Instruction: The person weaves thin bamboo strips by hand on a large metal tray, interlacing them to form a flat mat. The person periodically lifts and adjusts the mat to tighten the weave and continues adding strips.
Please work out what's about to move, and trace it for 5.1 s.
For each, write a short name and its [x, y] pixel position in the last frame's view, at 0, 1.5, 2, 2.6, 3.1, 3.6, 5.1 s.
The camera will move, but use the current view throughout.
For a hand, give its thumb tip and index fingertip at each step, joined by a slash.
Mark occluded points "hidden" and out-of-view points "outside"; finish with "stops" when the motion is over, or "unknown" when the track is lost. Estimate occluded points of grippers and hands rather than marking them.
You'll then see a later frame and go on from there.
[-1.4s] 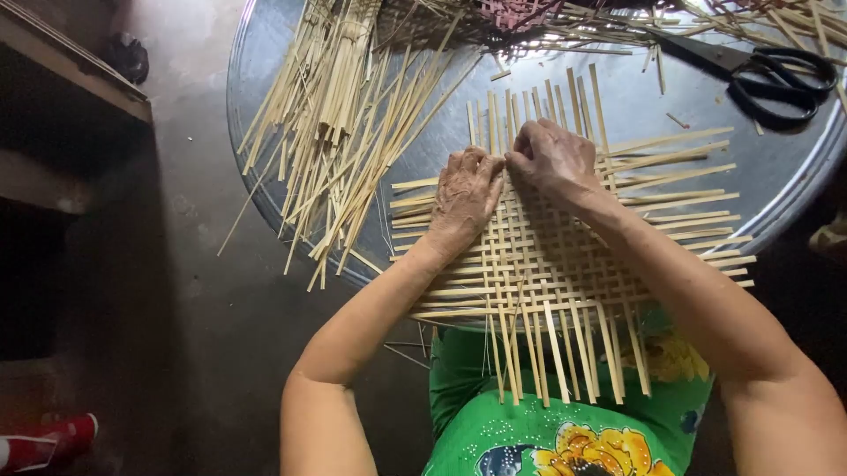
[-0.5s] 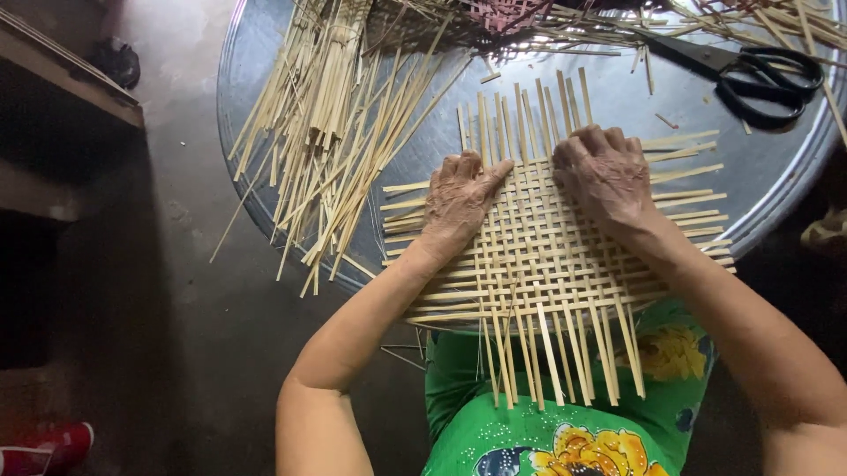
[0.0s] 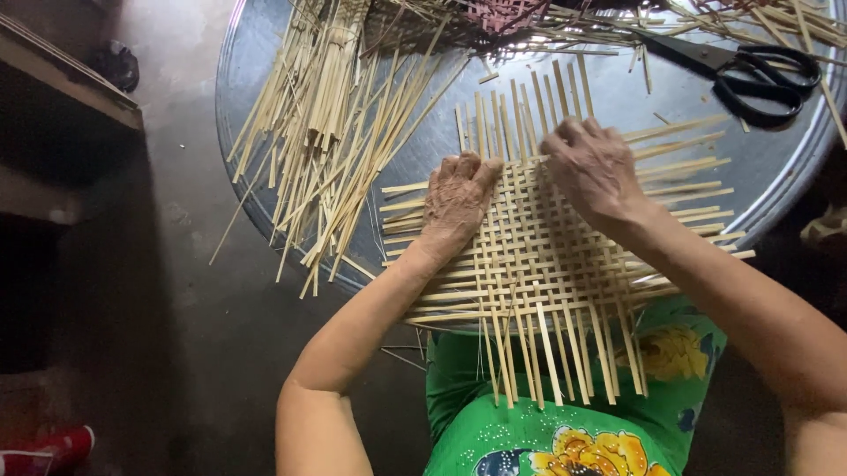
thin bamboo strip: hidden hidden [359, 102] [395, 110] [573, 146] [581, 149] [582, 120]
left hand: [491, 187]/[499, 168] [386, 140]/[382, 136] [363, 101]/[361, 94] [451, 79]/[463, 81] [496, 123]/[476, 128] [450, 96]/[436, 91] [471, 123]/[464, 101]
right hand: [558, 160]/[552, 156] [515, 206]/[524, 189] [518, 220]/[515, 207] [554, 187]/[553, 179] [618, 157]/[618, 150] [591, 141]/[590, 144] [576, 112]/[571, 120]

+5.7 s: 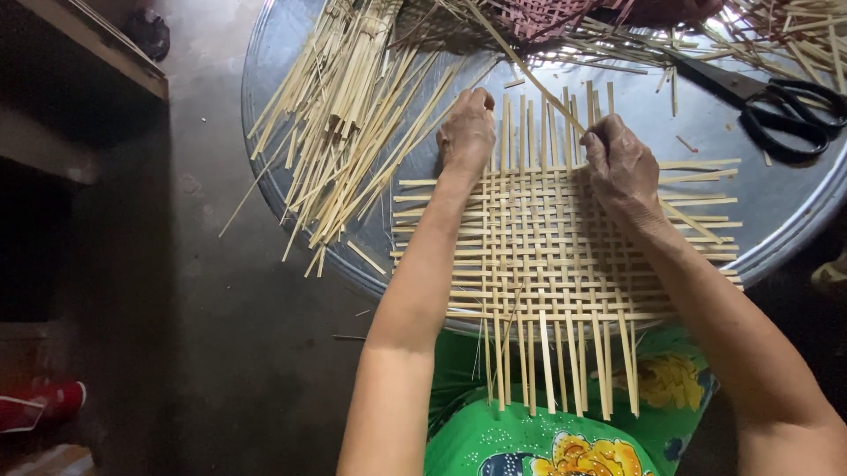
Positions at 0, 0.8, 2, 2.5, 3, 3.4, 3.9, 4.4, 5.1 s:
flat woven bamboo mat: [553, 246] [556, 244] [570, 234] [561, 236] [560, 238] [564, 238] [559, 243] stops
thin bamboo strip: [589, 136] [591, 134] [602, 125] [591, 153] [604, 131] [617, 131] [623, 161] stops
left hand: [488, 113]/[490, 109] [490, 99]/[483, 81] [506, 84]/[499, 81] [504, 83]/[498, 85] [507, 95]/[499, 93] [509, 93]/[495, 99] [524, 111]/[524, 86] [569, 131]/[573, 129] [504, 116]/[495, 88]
right hand: [590, 135]/[587, 139] [594, 134]/[595, 140] [619, 133]/[603, 112] [585, 147]/[582, 149] [618, 136]/[611, 129] [612, 121]/[612, 122] [593, 161]/[590, 159] [588, 158]/[595, 156] [580, 159]/[588, 152]

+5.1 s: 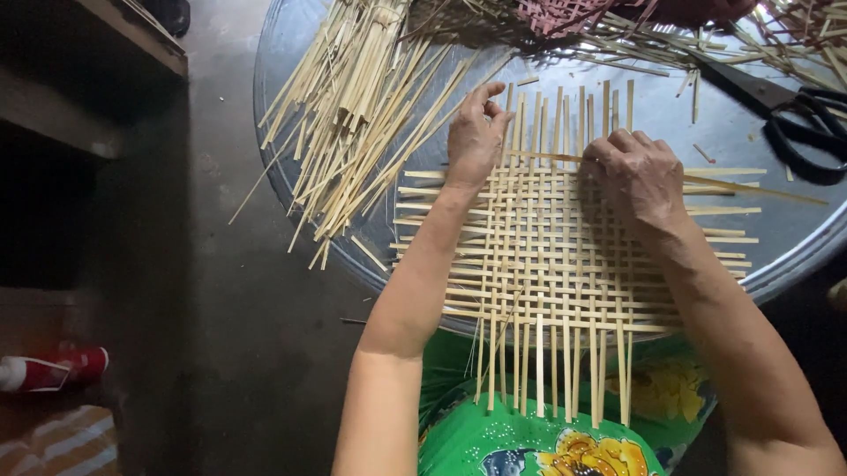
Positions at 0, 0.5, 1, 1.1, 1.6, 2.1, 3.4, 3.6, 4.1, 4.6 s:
thin bamboo strip: [629, 165] [657, 106] [700, 14] [674, 44] [585, 140] [560, 139] [560, 149] [563, 145] [537, 146] [528, 116]
left hand: [509, 115]/[501, 85] [513, 119]/[514, 112] [508, 112]/[512, 117] [509, 113]/[510, 114] [508, 124]/[505, 105] [501, 137]/[493, 111] [503, 148]/[500, 131] [539, 149]/[540, 144] [534, 138]/[529, 135] [529, 116]/[516, 123]
right hand: [586, 163]/[594, 156] [759, 95]/[773, 112] [812, 10]/[795, 21] [685, 46]/[674, 49] [564, 146]/[546, 154] [554, 153]/[553, 130] [567, 148]/[574, 145] [570, 149]/[575, 141] [550, 149]/[542, 149] [523, 114]/[534, 85]

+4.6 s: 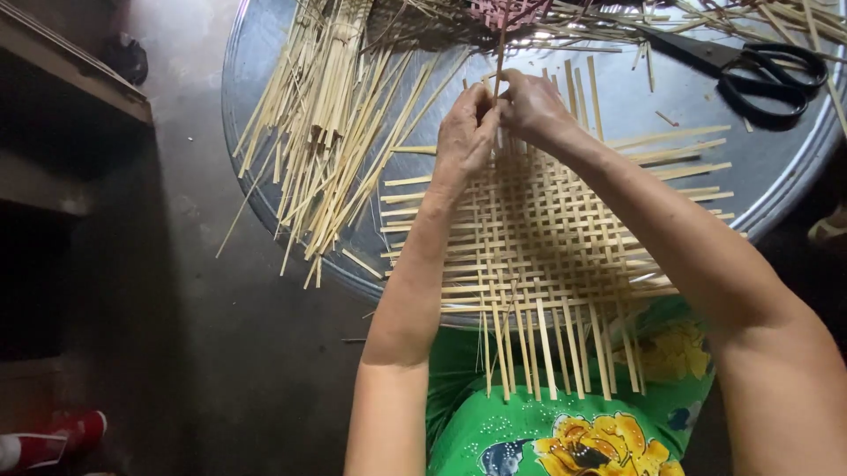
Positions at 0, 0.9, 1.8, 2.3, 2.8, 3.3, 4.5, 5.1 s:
thin bamboo strip: [499, 106] [530, 144] [521, 115] [516, 122] [544, 138] [538, 127] [535, 136] [532, 139]
left hand: [499, 105]/[489, 114] [503, 118]/[510, 113] [516, 114]/[518, 113] [510, 119]/[505, 117] [515, 116]/[525, 109] [546, 129]/[544, 125] [503, 178]/[480, 149] [501, 175]/[481, 148]
right hand: [494, 105]/[500, 76] [536, 127]/[532, 130] [522, 114]/[524, 128] [517, 117]/[520, 119] [560, 127]/[558, 133] [568, 153]/[558, 153] [546, 140]/[541, 131] [548, 146]/[542, 132]

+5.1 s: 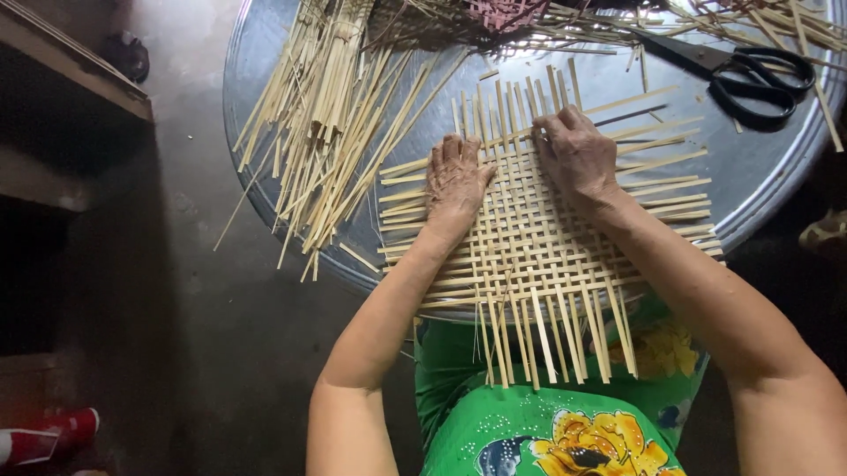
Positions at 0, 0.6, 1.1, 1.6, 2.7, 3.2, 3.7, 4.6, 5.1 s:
thin bamboo strip: [527, 132] [531, 130] [539, 123] [523, 114] [527, 126] [532, 126] stops
left hand: [497, 168]/[478, 141] [532, 146]/[542, 141] [548, 126]/[542, 122] [534, 106]/[528, 107] [530, 129]/[524, 127] [534, 135]/[530, 128] [531, 134]/[528, 121] [530, 133]/[528, 121] [523, 134]/[525, 126]
right hand: [543, 139]/[537, 125] [550, 134]/[549, 131] [541, 140]/[545, 137] [543, 127]/[538, 127] [533, 110]/[540, 112] [539, 127]/[542, 120] [536, 125]/[541, 120] [539, 125]/[545, 119] [431, 21]/[439, 5]

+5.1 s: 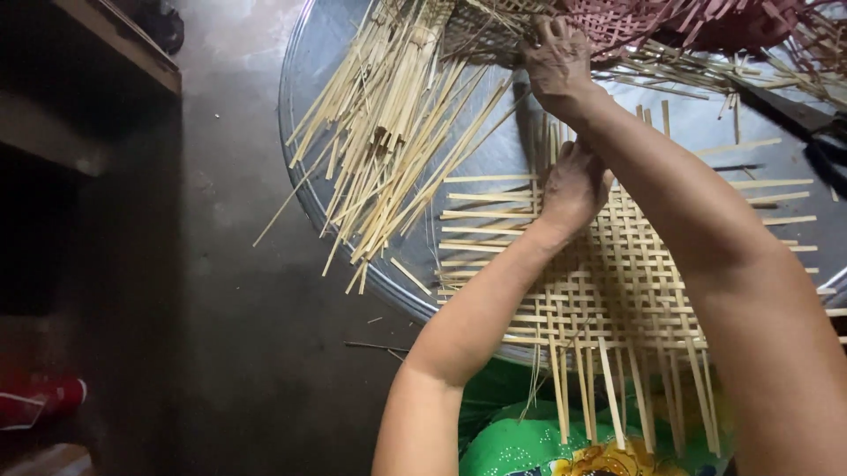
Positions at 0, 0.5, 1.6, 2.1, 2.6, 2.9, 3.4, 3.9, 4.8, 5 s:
thin bamboo strip: [614, 169] [613, 164] [633, 166] [630, 163] [635, 152] [634, 152] [636, 167] [643, 169] [624, 174] [624, 175]
tan woven bamboo piece: [496, 29] [515, 12] [537, 0] stops
pink woven bamboo piece: [619, 25] [674, 10] [634, 33] stops
left hand: [605, 170]/[608, 162] [612, 170]/[605, 166] [614, 176]/[637, 154] [654, 164]/[655, 158] [657, 150]/[646, 153] [664, 151]/[651, 157] [642, 156]/[646, 154] [632, 162]/[649, 154] [602, 177]/[613, 168] [605, 176]/[614, 168]
right hand: [522, 40]/[529, 24] [556, 5]/[549, 0] [685, 175]/[675, 160] [694, 190]/[682, 197] [654, 139]/[647, 156] [629, 139]/[639, 143] [659, 157]/[666, 155] [662, 195]/[672, 167] [634, 197]/[659, 185] [634, 196]/[658, 183]

